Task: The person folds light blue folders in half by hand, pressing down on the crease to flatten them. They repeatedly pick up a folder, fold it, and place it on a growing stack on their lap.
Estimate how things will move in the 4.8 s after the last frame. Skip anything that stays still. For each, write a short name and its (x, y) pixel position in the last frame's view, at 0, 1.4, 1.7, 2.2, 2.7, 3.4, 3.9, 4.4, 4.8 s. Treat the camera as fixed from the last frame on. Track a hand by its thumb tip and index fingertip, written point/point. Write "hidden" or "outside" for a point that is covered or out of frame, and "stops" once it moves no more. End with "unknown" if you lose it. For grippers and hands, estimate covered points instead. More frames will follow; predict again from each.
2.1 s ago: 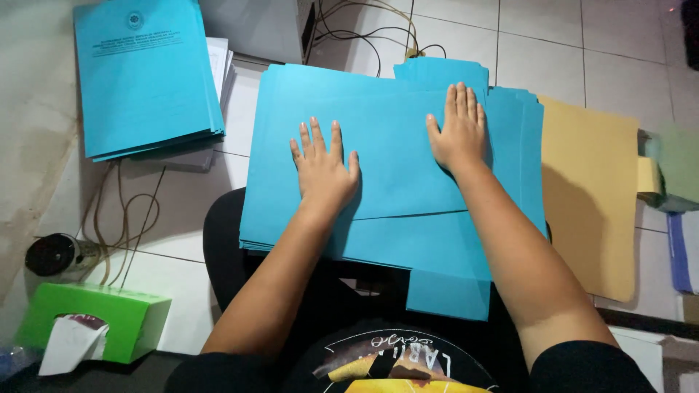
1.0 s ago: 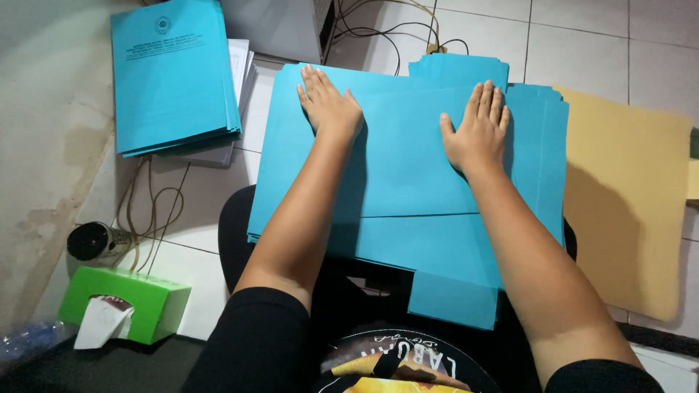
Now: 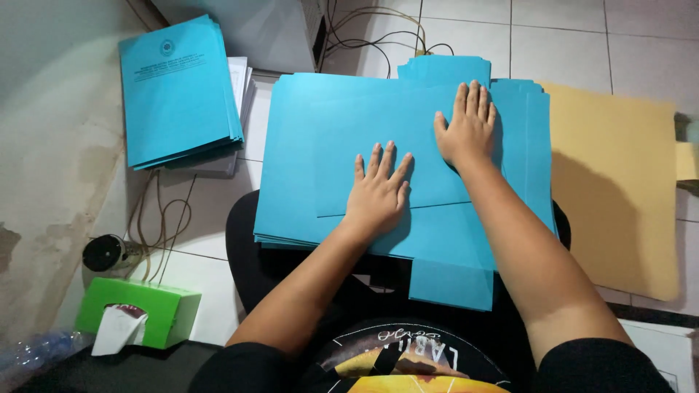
light blue folder: (404, 148) (407, 148) (423, 135) (377, 68) (212, 70) (165, 89) (171, 96) stops
light blue folder: (300, 186) (300, 186) (300, 186) (300, 186) (300, 186) (300, 186) (300, 186) (398, 161) (403, 162)
left hand: (407, 185)/(412, 154) (374, 186)/(367, 157) (378, 214)/(379, 170) (279, 186)/(286, 179) (182, 205)/(202, 197) (179, 144)/(173, 147) (339, 202)/(344, 192) (405, 278)/(417, 216) (406, 274)/(417, 213)
right hand: (438, 115)/(462, 87) (489, 153)/(512, 133) (515, 122)/(504, 105) (399, 129)/(413, 92) (299, 116)/(298, 93) (374, 189)/(373, 182) (393, 208)/(388, 201) (442, 305)/(442, 251) (447, 301)/(442, 247)

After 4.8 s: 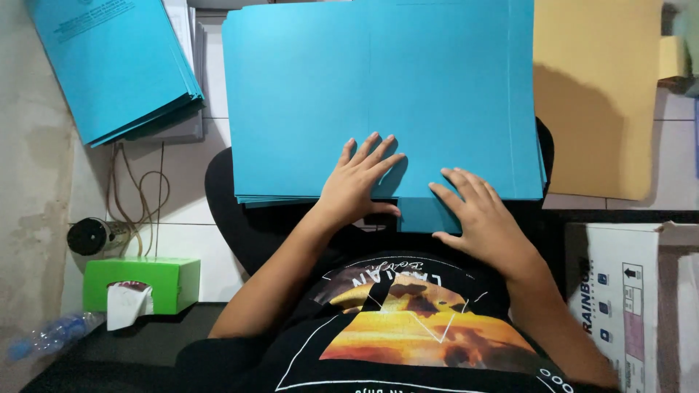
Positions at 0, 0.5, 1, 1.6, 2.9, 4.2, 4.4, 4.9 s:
light blue folder: (382, 100) (376, 99) (375, 96) (368, 96) (376, 98) (285, 100) (274, 100) (270, 99)
left hand: (398, 217)/(403, 154) (398, 217)/(403, 154) (400, 217)/(409, 169) (385, 184)/(405, 161) (424, 209)/(429, 171) (371, 186)/(396, 156) (388, 187)/(410, 157) (389, 190)/(410, 162)
right hand: (440, 237)/(431, 186) (456, 184)/(458, 160) (419, 172)/(433, 134) (419, 164)/(432, 128) (442, 154)/(456, 116) (453, 160)/(471, 124) (427, 169)/(427, 131) (412, 153)/(417, 114)

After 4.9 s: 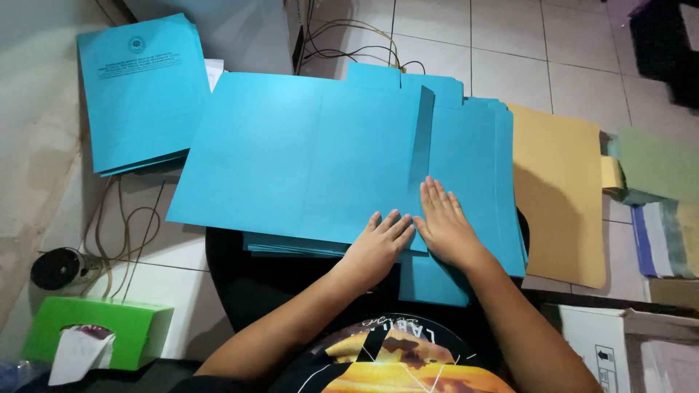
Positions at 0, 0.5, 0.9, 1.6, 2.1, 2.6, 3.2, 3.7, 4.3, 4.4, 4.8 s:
light blue folder: (311, 158) (312, 161) (310, 158) (309, 156) (309, 158) (316, 157) (310, 174) (386, 203) (382, 166) stops
left hand: (391, 250)/(413, 227) (394, 251)/(413, 228) (390, 249)/(411, 226) (393, 250)/(412, 227) (389, 252)/(412, 226) (385, 243)/(418, 222) (346, 275)/(365, 249) (380, 331)/(390, 303) (298, 137)/(293, 120) (297, 141)/(287, 123) (387, 175)/(364, 142)
right hand: (414, 219)/(421, 187) (409, 159)/(419, 129) (409, 145)/(419, 116) (410, 137)/(422, 109) (409, 145)/(422, 115) (449, 198)/(442, 177) (478, 191)/(470, 177) (485, 172)/(483, 155) (462, 160)/(472, 143) (460, 163)/(470, 145) (451, 166)/(465, 143)

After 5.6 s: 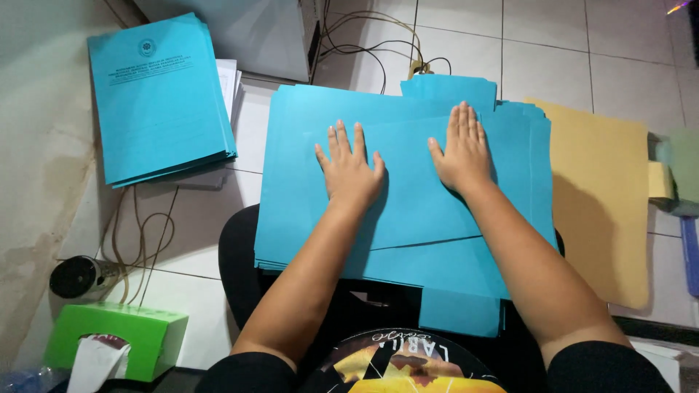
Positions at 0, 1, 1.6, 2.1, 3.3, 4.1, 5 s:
left hand: (377, 157)/(359, 128) (384, 151)/(362, 124) (382, 153)/(362, 126) (339, 161)/(316, 140) (331, 186)/(307, 161) (387, 139)/(369, 112) (330, 152)/(317, 132)
right hand: (430, 143)/(453, 113) (451, 174)/(475, 141) (393, 156)/(405, 123) (425, 147)/(444, 116) (412, 138)/(434, 109) (447, 149)/(476, 120) (473, 215)/(504, 192)

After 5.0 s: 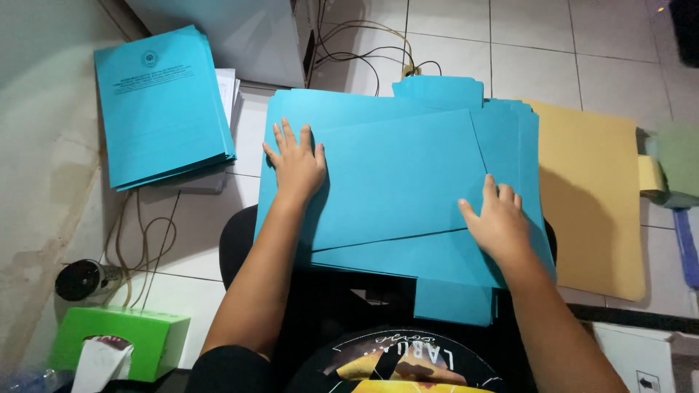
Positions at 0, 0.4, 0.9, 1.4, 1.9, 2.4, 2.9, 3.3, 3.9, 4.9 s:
light blue folder: (393, 180) (391, 203) (440, 166) (344, 124) (226, 89) (143, 97) (154, 103) (167, 111) stops
light blue folder: (399, 259) (399, 259) (399, 259) (399, 259) (399, 259) (399, 259) (399, 259) (399, 259) (402, 178) (403, 177)
left hand: (321, 147)/(308, 129) (342, 212)/(324, 178) (318, 232)/(334, 217) (278, 225)/(290, 210) (243, 192)/(247, 192) (170, 162)/(166, 170) (172, 158)/(170, 169) (284, 182)/(281, 177) (439, 287)/(444, 239) (427, 289)/(430, 219)
right hand: (460, 203)/(490, 179) (485, 203)/(489, 183) (518, 165)/(505, 172) (411, 176)/(409, 162) (320, 130)/(310, 131) (296, 181)/(293, 178) (298, 182)/(293, 177) (322, 162)/(316, 162) (466, 282)/(463, 260) (479, 250)/(482, 240)

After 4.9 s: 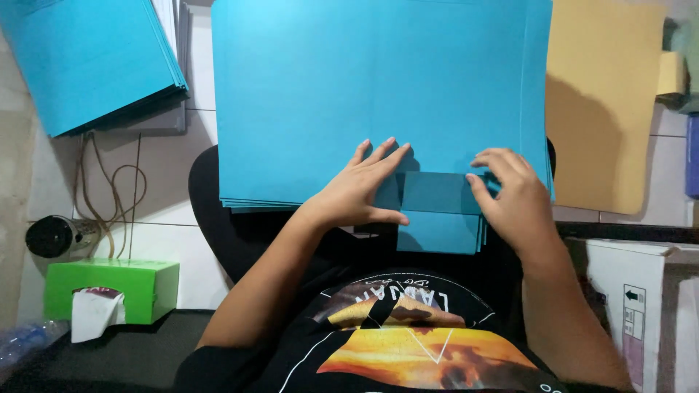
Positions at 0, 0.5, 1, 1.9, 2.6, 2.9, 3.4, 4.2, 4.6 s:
light blue folder: (382, 100) (383, 100) (383, 99) (381, 100) (381, 100) (380, 95) (326, 90) (300, 91) (302, 86)
left hand: (408, 226)/(410, 149) (412, 190)/(417, 155) (407, 180)/(416, 146) (404, 180)/(413, 145) (431, 210)/(429, 185) (421, 198)/(428, 191) (376, 186)/(402, 157) (403, 192)/(427, 166) (399, 193)/(425, 163)
right hand: (465, 181)/(469, 170) (446, 181)/(464, 143) (430, 179)/(445, 138) (418, 176)/(432, 135) (445, 190)/(452, 151) (453, 209)/(446, 177) (453, 186)/(456, 161) (430, 182)/(437, 146) (427, 151)/(434, 111)

